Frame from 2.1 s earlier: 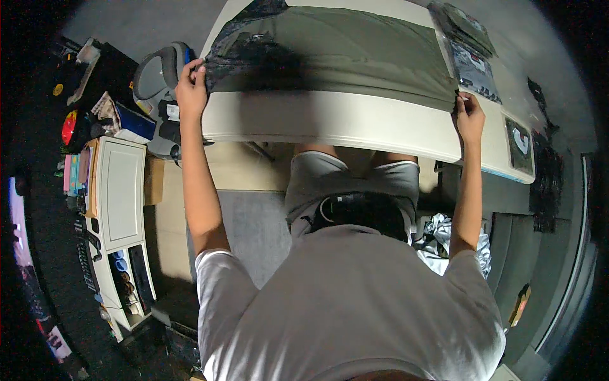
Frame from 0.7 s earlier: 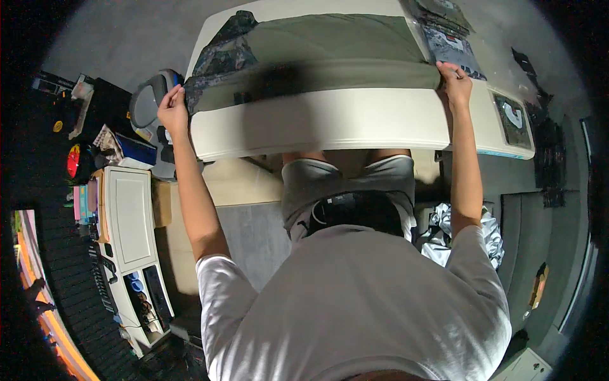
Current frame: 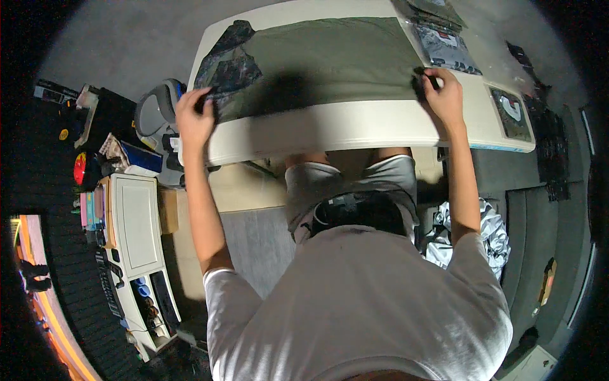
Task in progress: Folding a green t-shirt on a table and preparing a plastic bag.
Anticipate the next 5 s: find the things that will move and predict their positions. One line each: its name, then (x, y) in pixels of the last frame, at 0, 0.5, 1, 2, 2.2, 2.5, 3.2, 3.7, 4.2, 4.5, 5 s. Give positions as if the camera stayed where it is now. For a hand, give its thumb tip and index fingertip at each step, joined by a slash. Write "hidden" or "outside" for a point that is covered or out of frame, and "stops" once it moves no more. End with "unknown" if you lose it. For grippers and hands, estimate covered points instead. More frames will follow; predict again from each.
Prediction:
green t-shirt with camouflage sleeves: (314, 64) (309, 64) (313, 63) (306, 66) (301, 66) (292, 66) (295, 65) (306, 57) (308, 57) (314, 58) (296, 62)
left hand: (209, 99)/(209, 89) (296, 94)/(285, 71) (271, 66)/(263, 65) (216, 68)/(208, 66) (197, 110)/(183, 114) (198, 114)/(189, 122) (198, 116)/(191, 123) (203, 120)/(190, 124) (227, 61)/(220, 59) (223, 58)/(216, 54) (216, 119)/(220, 112)
right hand: (426, 79)/(429, 73) (395, 62)/(403, 58) (405, 60)/(409, 53) (431, 91)/(432, 84) (434, 71)/(437, 66) (423, 66)/(420, 56) (258, 49)/(276, 41) (254, 54)/(253, 49) (252, 56)/(248, 49) (244, 55)/(242, 46) (279, 80)/(265, 76)

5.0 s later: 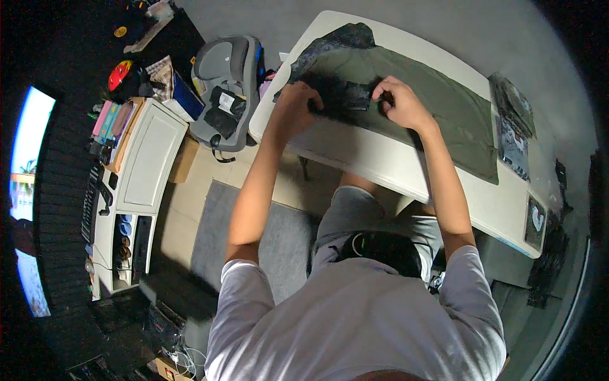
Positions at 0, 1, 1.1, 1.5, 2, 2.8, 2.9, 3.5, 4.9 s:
green t-shirt with camouflage sleeves: (404, 97) (402, 102) (406, 102) (429, 109) (422, 107) (420, 105) (419, 105) (406, 116) (410, 119)
left hand: (310, 106)/(318, 102) (335, 102)/(320, 72) (338, 101)/(323, 69) (444, 184)/(452, 161) (462, 199)/(465, 172) (463, 198)/(478, 181) (458, 172)/(474, 158) (337, 34)/(324, 30) (315, 70)/(307, 65)
right hand: (385, 105)/(377, 95) (348, 114)/(359, 87) (372, 121)/(385, 94) (487, 182)/(493, 178) (491, 186)/(493, 184) (498, 171)/(501, 167) (497, 147)/(500, 142) (477, 104)/(480, 99) (381, 85)/(381, 81)

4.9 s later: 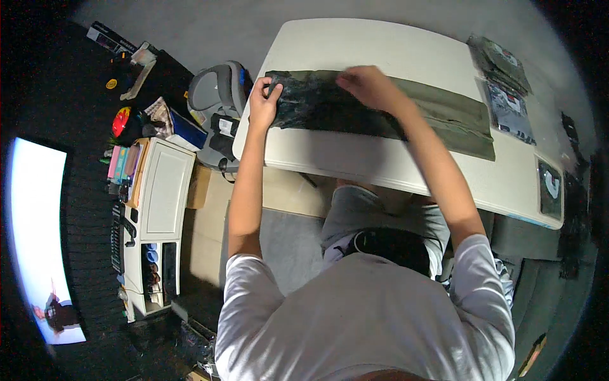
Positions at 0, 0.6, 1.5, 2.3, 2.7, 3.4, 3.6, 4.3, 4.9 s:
green t-shirt with camouflage sleeves: (385, 108) (387, 111) (391, 107) (409, 139) (408, 138) (410, 142) (413, 144) (413, 137) (411, 141)
left hand: (281, 85)/(274, 82) (278, 82)/(275, 76) (452, 173)/(455, 149) (465, 246)/(479, 229) (500, 227)/(515, 180) (375, 112)/(379, 105) (299, 117)/(299, 113) (314, 109)/(307, 112) (301, 111)/(299, 114)
right hand: (341, 83)/(343, 79) (313, 80)/(321, 77) (476, 121)/(486, 131) (510, 179)/(511, 168) (515, 188)/(522, 170) (533, 164)/(538, 142) (525, 201)/(530, 180) (354, 126)/(349, 114) (328, 133)/(331, 119)

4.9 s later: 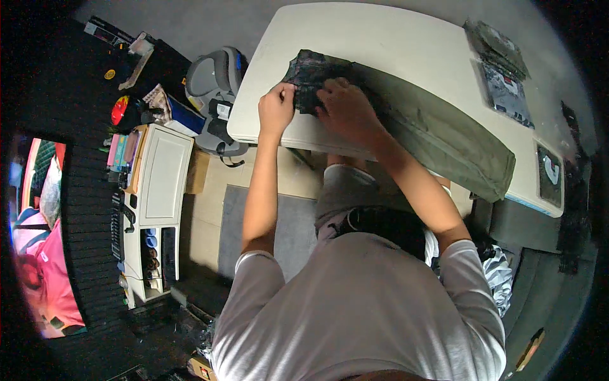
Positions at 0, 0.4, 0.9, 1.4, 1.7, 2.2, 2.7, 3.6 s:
green t-shirt with camouflage sleeves: (404, 119) (405, 118) (410, 118) (413, 119) (417, 125) (415, 127) (418, 124) (400, 120)
left hand: (294, 89)/(293, 93) (292, 97)/(290, 91) (292, 97)/(293, 94) (309, 82)/(296, 92) (315, 71)/(299, 78) (313, 74)/(302, 67) (295, 81)/(295, 78) (329, 83)/(332, 76)
right hand: (320, 109)/(323, 96) (311, 108)/(315, 84) (309, 78)/(316, 73) (313, 51)/(316, 51) (311, 47)/(315, 50) (311, 46)/(314, 51) (308, 50)/(312, 53) (504, 162)/(511, 165)

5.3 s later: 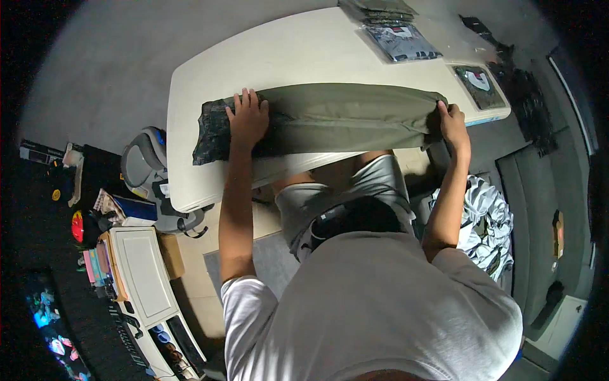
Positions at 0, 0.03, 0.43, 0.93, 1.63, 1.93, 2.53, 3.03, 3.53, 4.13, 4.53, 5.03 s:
green t-shirt with camouflage sleeves: (322, 118) (321, 118) (322, 117) (325, 118) (318, 117) (320, 117) (337, 112) (318, 113) (263, 121) (265, 121) (264, 120) (270, 120)
left hand: (265, 103)/(251, 90) (265, 103)/(251, 90) (265, 103)/(251, 91) (262, 102)/(249, 91) (270, 102)/(254, 90) (270, 103)/(255, 90) (281, 93)/(264, 81) (201, 107)/(209, 104) (203, 107)/(211, 113) (208, 119)/(209, 124) (211, 120)/(212, 131) (226, 109)/(218, 99)
right hand: (439, 100)/(445, 112) (439, 101)/(446, 112) (450, 112)/(452, 124) (449, 112)/(443, 127) (435, 112)/(443, 124) (441, 110)/(437, 118) (466, 65)/(460, 69) (304, 16)/(322, 23) (215, 97)/(234, 99) (316, 100)/(330, 93) (262, 118)/(278, 87) (271, 123)/(292, 89)

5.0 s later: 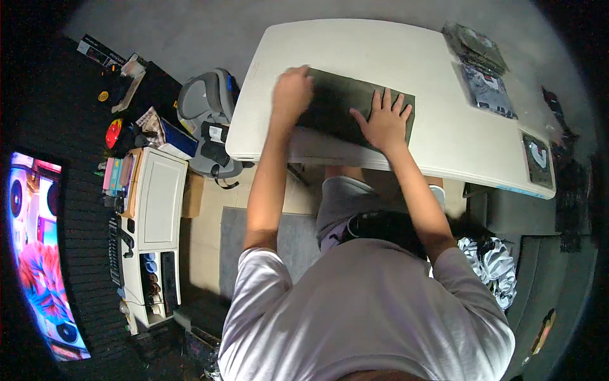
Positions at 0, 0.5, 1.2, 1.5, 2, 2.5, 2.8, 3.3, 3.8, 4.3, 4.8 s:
left hand: (315, 82)/(310, 69) (347, 90)/(335, 72) (362, 125)/(358, 101) (360, 137)/(355, 99) (372, 130)/(355, 97) (372, 132)/(352, 98) (372, 132)/(353, 97) (374, 131)/(354, 100) (370, 130)/(359, 104) (383, 94)/(367, 73) unknown
right hand: (352, 112)/(381, 90) (367, 110)/(395, 93) (362, 137)/(387, 99) (370, 130)/(392, 95) (357, 80)/(364, 83) (357, 74)/(360, 76) (358, 75)/(368, 83) (358, 78)/(378, 86) (370, 75)/(383, 80) (408, 107)/(426, 121) (402, 103)/(415, 100)

